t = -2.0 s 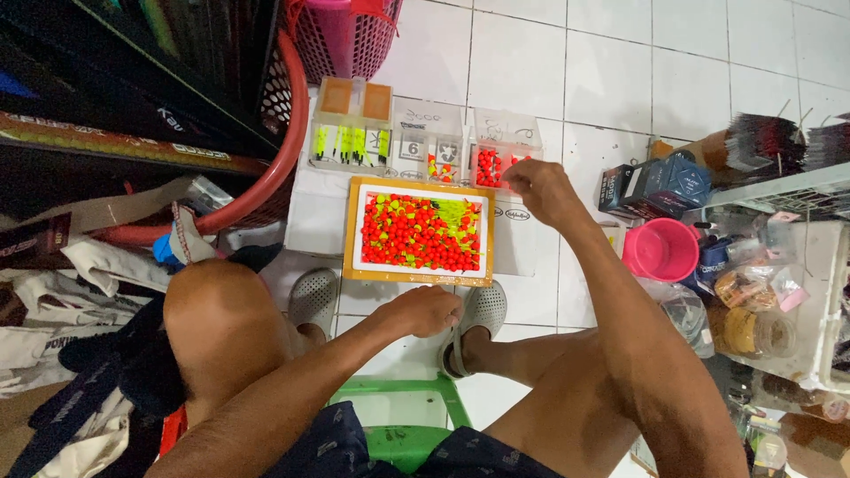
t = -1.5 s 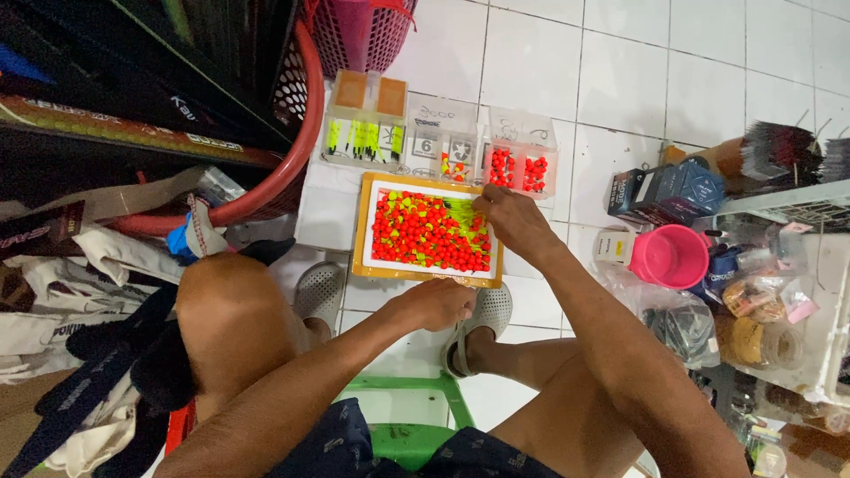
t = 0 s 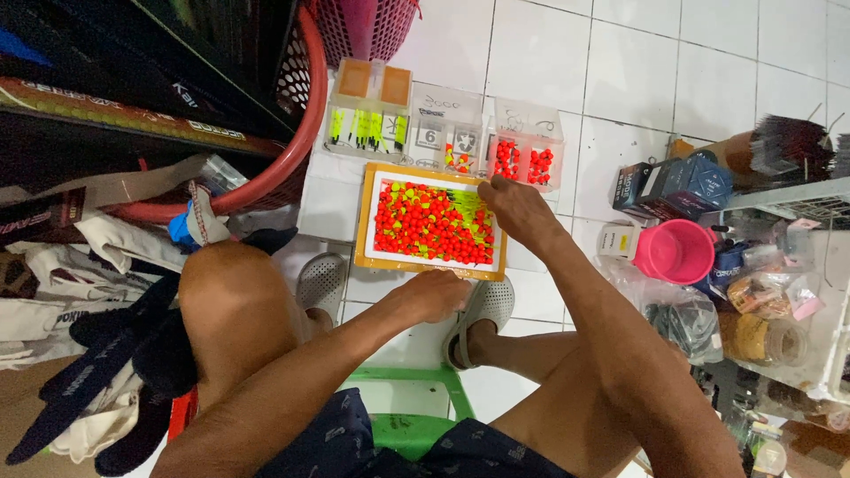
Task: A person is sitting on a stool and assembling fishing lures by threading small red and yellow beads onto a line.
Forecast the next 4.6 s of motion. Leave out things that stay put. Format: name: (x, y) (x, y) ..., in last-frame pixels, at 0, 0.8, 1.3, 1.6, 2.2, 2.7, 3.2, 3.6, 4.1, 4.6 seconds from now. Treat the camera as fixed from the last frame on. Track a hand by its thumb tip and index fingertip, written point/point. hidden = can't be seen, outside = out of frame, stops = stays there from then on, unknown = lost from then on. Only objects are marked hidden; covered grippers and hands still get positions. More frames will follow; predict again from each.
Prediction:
red bead float: hidden hidden (476, 194) (468, 196) (462, 196) (450, 194) hidden hidden hidden (436, 145)
left hand: (461, 304)/(454, 309) (458, 303)/(450, 307) (456, 302)/(449, 309) (462, 277)/(462, 281) (444, 208)/(459, 222) (443, 200)/(464, 211) (467, 230)/(478, 244) (477, 244)/(484, 252) (482, 253)/(491, 261) (483, 261)/(489, 267)
right hand: (497, 208)/(482, 198) (494, 208)/(483, 203) (485, 190)/(477, 184) (476, 191)/(469, 182) (463, 199)/(455, 189) (463, 184)/(456, 181) (457, 176)/(455, 170) (458, 186)/(461, 185) (458, 160)/(459, 159) (495, 167)/(489, 163)

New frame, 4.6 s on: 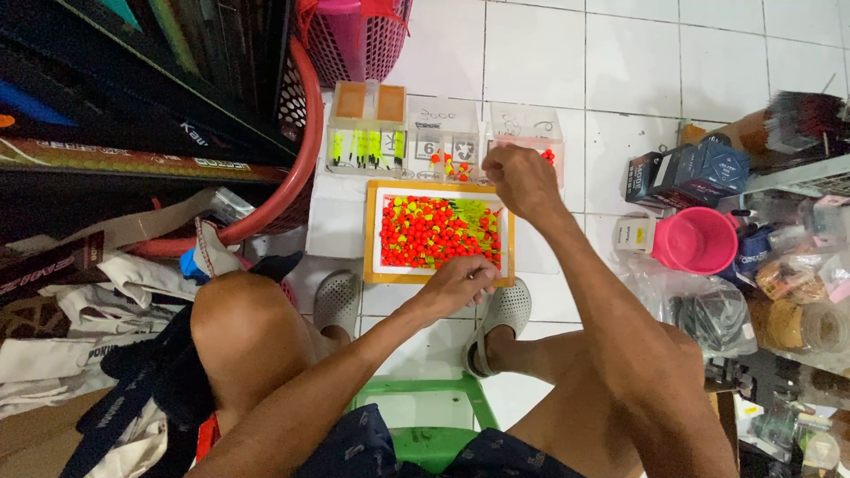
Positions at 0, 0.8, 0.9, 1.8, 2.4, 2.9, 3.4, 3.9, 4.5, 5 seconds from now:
yellow bead float: hidden hidden hidden (477, 221) (460, 217) (470, 232) (470, 227) (468, 180) (446, 166) hidden
left hand: (490, 271)/(497, 276) (494, 277)/(500, 285) (494, 279)/(500, 286) (489, 274)/(494, 275) (461, 227)/(472, 234) (466, 236)/(477, 254) (463, 232)/(477, 249) (477, 248)/(489, 262) (481, 252)/(492, 266) (490, 269)/(491, 286)
right hand: (495, 176)/(489, 172) (494, 224)/(479, 210) (493, 225)/(480, 210) (494, 222)/(485, 219) (463, 211)/(460, 211) (469, 229)/(472, 227) (477, 222)/(479, 226) (477, 180)/(479, 184) (457, 165)/(456, 164) (470, 159)/(465, 155)

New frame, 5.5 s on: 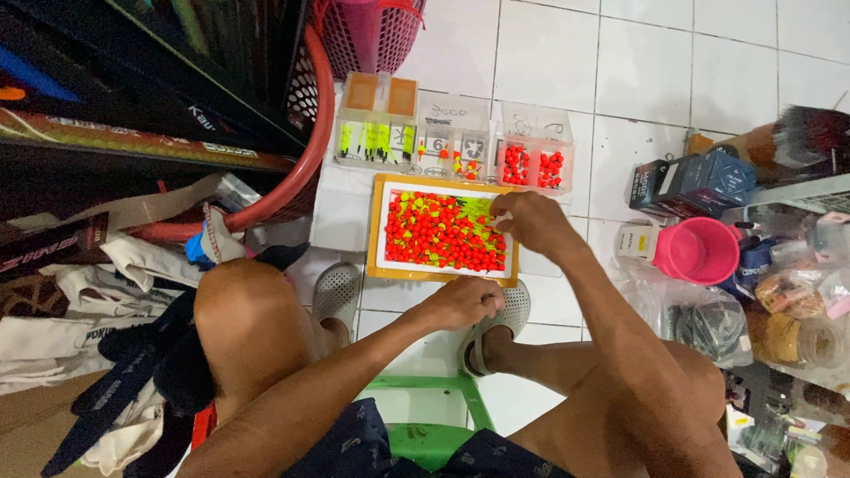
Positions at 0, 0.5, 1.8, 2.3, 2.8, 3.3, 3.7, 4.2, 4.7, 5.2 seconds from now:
red bead float: hidden hidden (471, 216) (489, 203) (497, 174) (479, 176) hidden hidden hidden hidden
left hand: (500, 300)/(499, 308) (498, 297)/(499, 306) (462, 216)/(481, 232) (468, 222)/(482, 237) (483, 246)/(496, 250) (490, 249)/(503, 261) (487, 247)/(500, 258) (435, 175)/(463, 190) (416, 146)/(453, 158) (435, 156)/(465, 170)
right hand: (503, 227)/(494, 217) (495, 217)/(491, 213) (491, 204)/(484, 195) (502, 196)/(498, 192) (514, 177)/(510, 173) (500, 180)/(492, 176) (506, 151)/(502, 145) (513, 215)/(503, 210) (498, 239)/(485, 233) (495, 238)/(482, 224)

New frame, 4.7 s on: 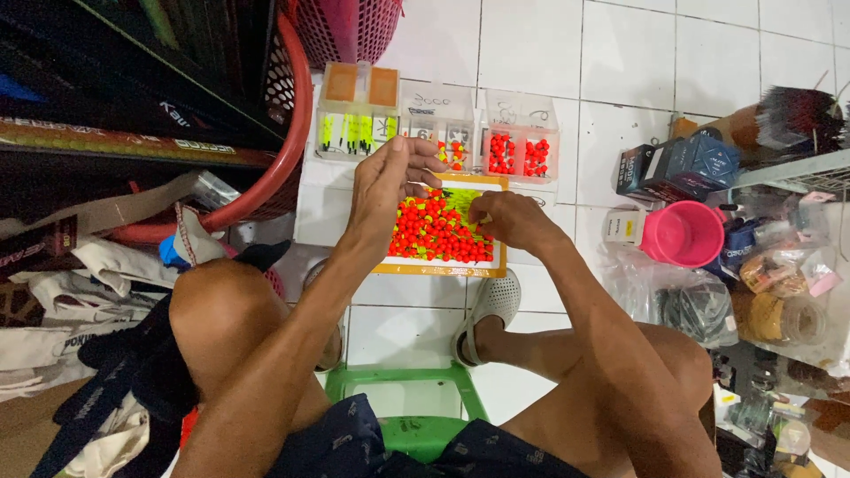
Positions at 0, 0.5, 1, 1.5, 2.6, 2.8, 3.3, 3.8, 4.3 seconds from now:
yellow stick with black tip: hidden hidden (470, 202) (456, 195) (376, 136) (363, 118) (432, 173) (447, 167) (457, 194)
left hand: (396, 138)/(434, 149) (416, 148)/(448, 162) (423, 157)/(444, 165) (445, 191)/(452, 185) (376, 152)/(378, 131) (361, 126)/(367, 116) (429, 185)/(437, 168) (442, 177)/(448, 173) (450, 197)/(456, 194)
right hand: (485, 231)/(472, 225) (483, 229)/(469, 216) (486, 210)/(477, 204) (463, 216)/(459, 208) (478, 209)/(468, 199) (477, 210)/(464, 201) (486, 202)/(476, 201) (498, 198)/(490, 192) (488, 200)/(477, 194)

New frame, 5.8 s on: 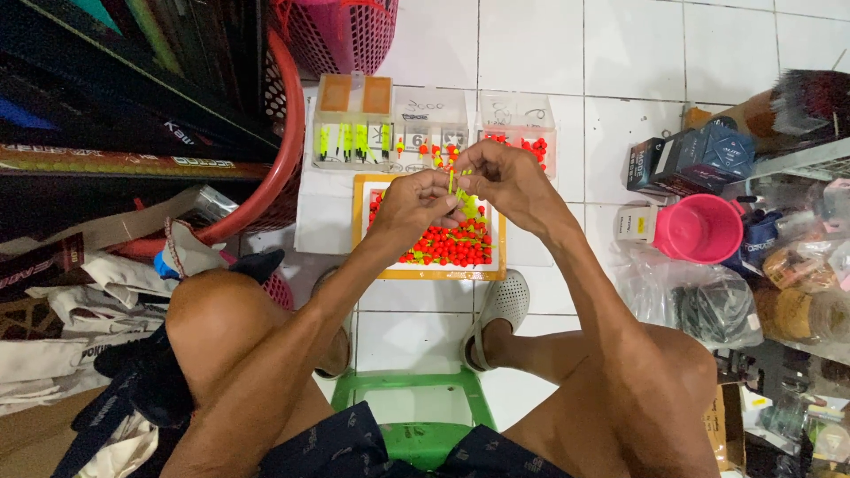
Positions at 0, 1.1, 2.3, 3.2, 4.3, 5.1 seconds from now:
yellow stick with black tip: (452, 182) (347, 135) hidden hidden hidden hidden
yellow stick with black tip: hidden (467, 178) (467, 175) (461, 148) (378, 117) hidden
yellow stick with black tip: hidden (472, 178) (473, 172) (486, 148) (497, 149) (481, 158)
left hand: (453, 198)/(460, 187) (347, 140)/(343, 129) (375, 136)/(378, 112) (467, 167)/(468, 126) (377, 125)/(378, 107) (429, 133)/(441, 113)
right hand: (460, 183)/(458, 169) (479, 157)/(476, 152) (474, 157)/(470, 150) (488, 134)/(486, 120) (501, 130)/(497, 118) (485, 142)/(482, 131)

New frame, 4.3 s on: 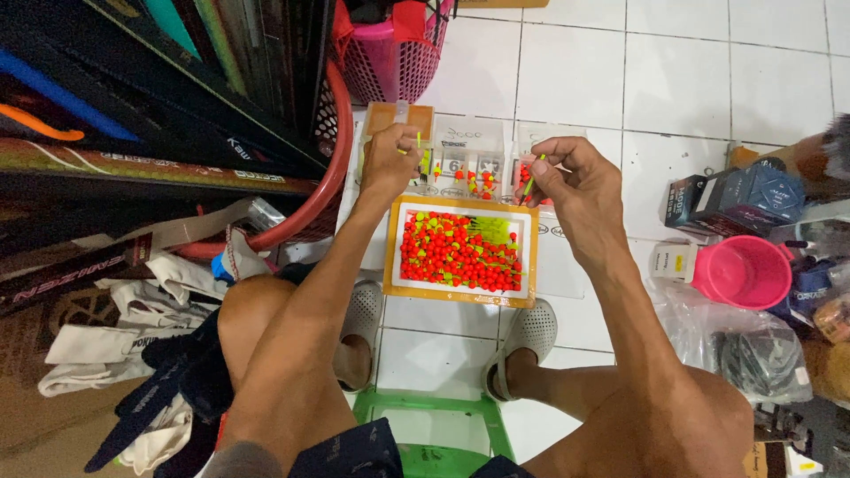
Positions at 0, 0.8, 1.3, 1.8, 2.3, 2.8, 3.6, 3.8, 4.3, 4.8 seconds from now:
yellow stick with black tip: (533, 179) (516, 186) (505, 175) (513, 189) (549, 237) (523, 200) hidden hidden hidden hidden
left hand: (417, 150)/(419, 133) (466, 161)/(479, 142) (502, 195)/(512, 157) (512, 199)/(529, 167) (540, 252)/(559, 220) (522, 216)/(532, 186) (377, 160)/(378, 140) (394, 159)/(400, 134) (554, 389)/(554, 388) (571, 347)/(542, 378)
right hand: (537, 161)/(534, 150) (520, 172)/(519, 161) (529, 158)/(527, 144) (548, 150)/(542, 144) (547, 153)/(541, 147) (546, 148)/(540, 146) (553, 159)/(546, 155) (531, 186)/(527, 176) (514, 237)/(504, 233) (509, 245)/(500, 228)

